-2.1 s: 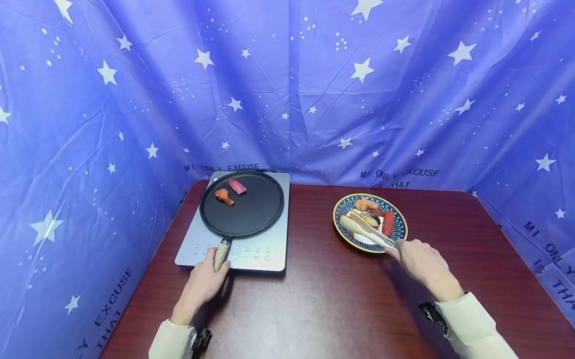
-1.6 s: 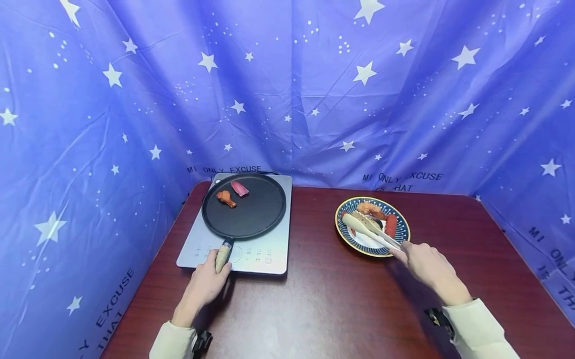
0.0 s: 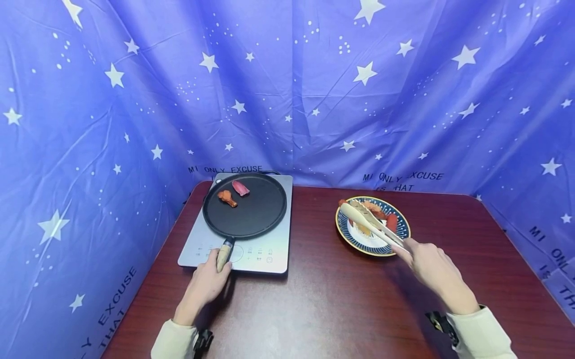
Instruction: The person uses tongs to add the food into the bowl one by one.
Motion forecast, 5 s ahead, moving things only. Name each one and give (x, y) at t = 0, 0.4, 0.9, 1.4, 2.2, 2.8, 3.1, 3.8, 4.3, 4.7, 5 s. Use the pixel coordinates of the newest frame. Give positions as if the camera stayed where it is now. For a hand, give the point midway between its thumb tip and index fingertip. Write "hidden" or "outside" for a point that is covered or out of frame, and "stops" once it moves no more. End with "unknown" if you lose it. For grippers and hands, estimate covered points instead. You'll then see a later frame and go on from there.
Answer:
cream-tipped metal tongs: (374, 223) (362, 218) (339, 212) (318, 209) (295, 209) (293, 208) (292, 209) (290, 206) (289, 204) stops
reddish-orange chicken wing: (346, 207) (333, 200) (307, 194) (288, 194) (265, 199) stops
right hand: (407, 251) (394, 243) (373, 236) (351, 231) (323, 227) (317, 223) (315, 222) (312, 219) (309, 215) (308, 213) (306, 211)

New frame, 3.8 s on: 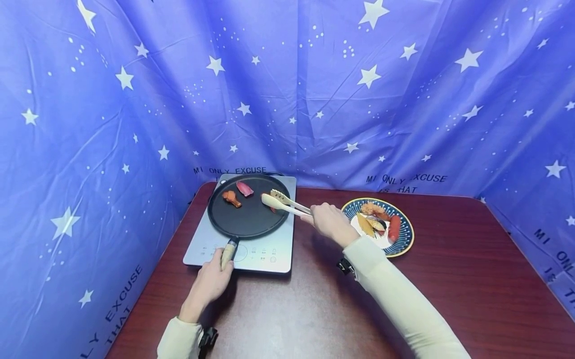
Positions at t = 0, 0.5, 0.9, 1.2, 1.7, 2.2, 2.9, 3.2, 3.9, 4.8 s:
cream-tipped metal tongs: (294, 206) (292, 204) (291, 203) (290, 202) (287, 199) (286, 198) (284, 196) (284, 195) (283, 195) (299, 200)
reddish-orange chicken wing: (270, 201) (269, 200) (268, 199) (268, 198) (267, 197) (265, 194) (263, 192) stops
right hand: (315, 219) (313, 216) (311, 214) (310, 212) (307, 209) (305, 208) (303, 206) (302, 206) (301, 205) (321, 212)

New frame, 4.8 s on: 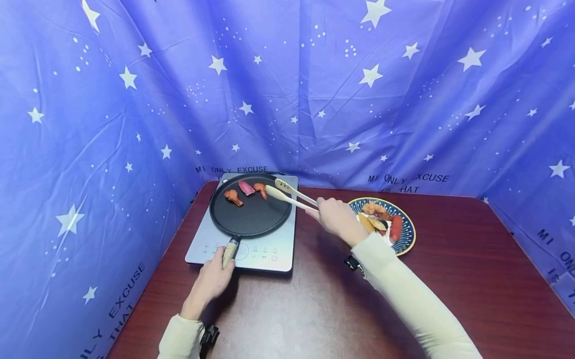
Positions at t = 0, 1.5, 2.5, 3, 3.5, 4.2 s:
cream-tipped metal tongs: (300, 199) (360, 213) (385, 231) (383, 233) (393, 235) (394, 244)
right hand: (322, 211) (389, 227) (415, 248) (414, 252) (424, 255) (428, 264)

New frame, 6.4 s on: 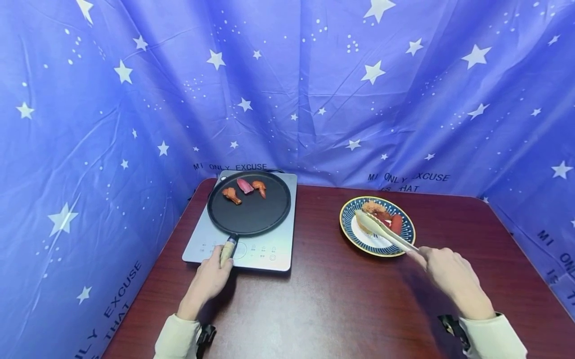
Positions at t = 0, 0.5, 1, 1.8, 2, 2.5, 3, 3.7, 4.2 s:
cream-tipped metal tongs: (392, 233) (386, 228) (368, 220) (330, 213) (324, 212) (308, 212) (299, 215) (290, 217) (283, 218)
pale oyster with dark shell: (365, 217) (356, 208) (336, 199) (299, 197) (293, 196) (279, 198) (270, 203) (261, 208) (256, 210)
right hand: (420, 256) (415, 249) (397, 239) (360, 231) (354, 230) (339, 229) (327, 230) (317, 232) (310, 231)

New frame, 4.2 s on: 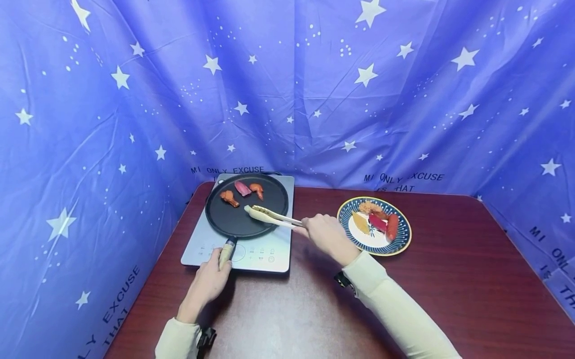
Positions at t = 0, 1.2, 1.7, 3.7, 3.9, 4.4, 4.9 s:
cream-tipped metal tongs: (280, 219) (273, 215) (268, 214) (253, 211) (253, 209) (250, 207) (252, 214)
pale oyster with dark shell: (253, 211) (247, 207) (242, 207) (229, 207) (230, 206) (228, 205) (229, 212)
right hand: (308, 231) (298, 225) (293, 224) (278, 220) (277, 219) (274, 217) (277, 222)

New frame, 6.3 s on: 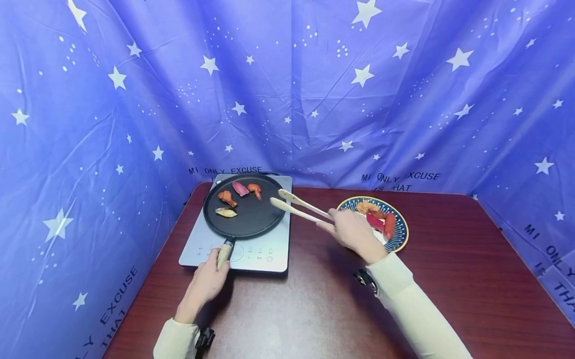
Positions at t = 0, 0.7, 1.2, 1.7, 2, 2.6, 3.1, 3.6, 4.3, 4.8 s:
cream-tipped metal tongs: (305, 208) (353, 220) (366, 229) (373, 230) (375, 229) (373, 231) (375, 233) (376, 233) (375, 230) (374, 228)
right hand: (333, 225) (378, 237) (394, 252) (405, 254) (405, 254) (404, 256) (404, 257) (403, 259) (406, 256) (407, 254)

